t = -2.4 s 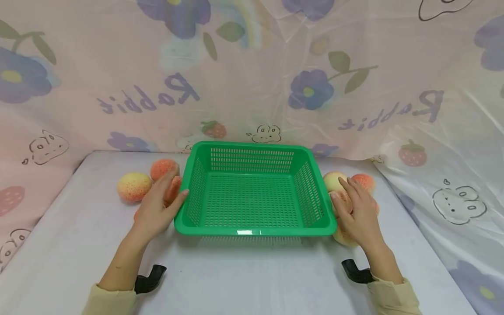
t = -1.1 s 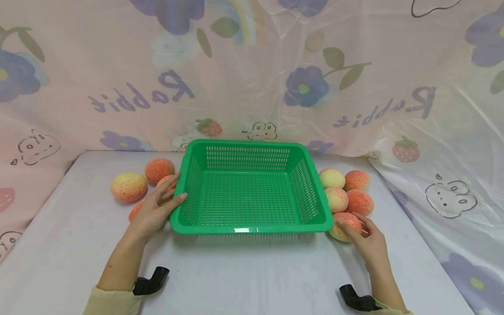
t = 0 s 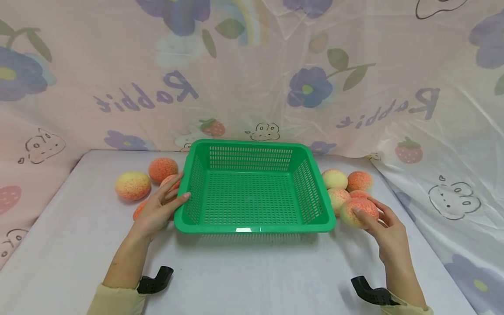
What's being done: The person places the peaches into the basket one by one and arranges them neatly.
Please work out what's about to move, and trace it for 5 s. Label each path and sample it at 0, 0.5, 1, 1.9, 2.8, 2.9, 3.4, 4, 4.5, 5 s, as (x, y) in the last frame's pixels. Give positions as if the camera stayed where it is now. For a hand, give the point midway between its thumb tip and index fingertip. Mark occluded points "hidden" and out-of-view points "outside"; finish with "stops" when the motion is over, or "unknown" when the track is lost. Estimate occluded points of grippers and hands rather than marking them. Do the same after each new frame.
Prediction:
red and yellow peach: (359, 213) (354, 194) (339, 176) (295, 156) (264, 153) (260, 152) (246, 154) (223, 162) (219, 166) (214, 172)
right hand: (366, 205) (362, 185) (345, 165) (301, 146) (269, 143) (265, 143) (249, 144) (225, 153) (219, 158) (214, 165)

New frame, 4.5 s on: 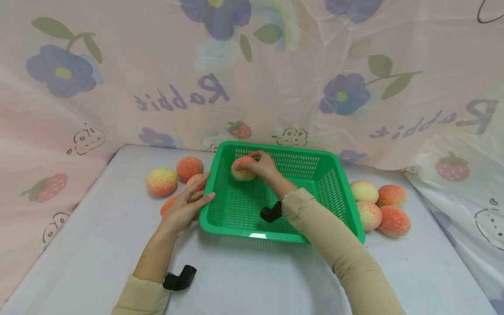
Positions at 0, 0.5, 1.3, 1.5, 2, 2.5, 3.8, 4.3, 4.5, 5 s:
right hand: (245, 161) (239, 167) (248, 154) (254, 154) (281, 153) (316, 158) (371, 174) (373, 190) (373, 192) (369, 202)

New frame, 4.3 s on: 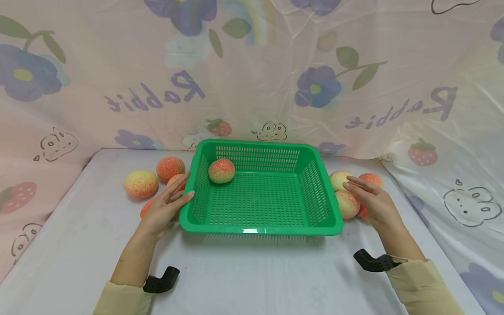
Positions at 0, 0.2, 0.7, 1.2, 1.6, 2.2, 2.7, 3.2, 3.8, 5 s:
pink and pale yellow peach: (347, 204) (347, 204) (347, 204) (347, 205) (348, 207) (357, 198) (356, 188) (344, 173) (309, 164) (265, 156)
right hand: (349, 180) (350, 182) (347, 192) (350, 203) (350, 206) (363, 196) (367, 182) (350, 169) (313, 159) (269, 151)

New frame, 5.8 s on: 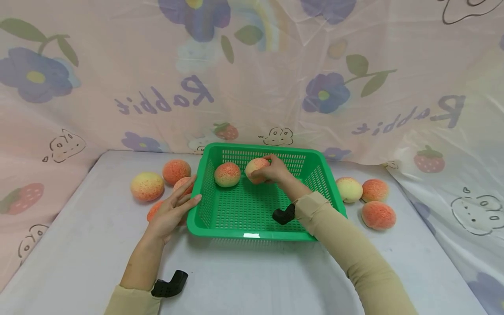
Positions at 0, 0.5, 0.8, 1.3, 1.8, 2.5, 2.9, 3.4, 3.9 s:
right hand: (258, 167) (255, 171) (254, 169) (253, 170) (259, 169) (259, 170) (260, 170) (259, 173) (268, 170)

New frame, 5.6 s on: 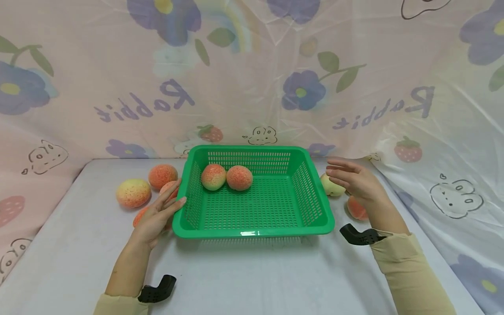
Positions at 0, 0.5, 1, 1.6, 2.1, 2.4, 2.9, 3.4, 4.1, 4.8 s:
yellow peach with red blush: (332, 185) (332, 185) (332, 185) (333, 184) (334, 184) (336, 177) (338, 164) (320, 153) (289, 157) (269, 170)
right hand: (330, 166) (337, 166) (338, 165) (335, 174) (335, 173) (339, 167) (341, 154) (325, 142) (291, 148) (270, 163)

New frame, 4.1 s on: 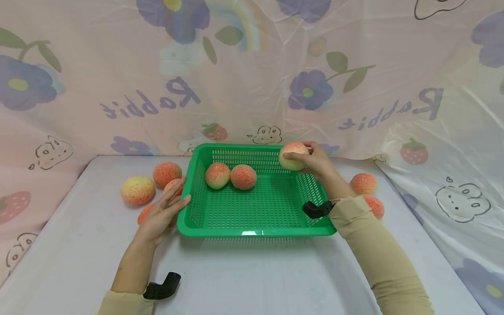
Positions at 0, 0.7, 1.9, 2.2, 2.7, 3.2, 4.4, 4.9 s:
yellow peach with red blush: (294, 157) (274, 170) (271, 177) stops
right hand: (296, 148) (275, 163) (284, 158) (294, 156) (320, 160) (351, 173) (379, 196) (370, 202)

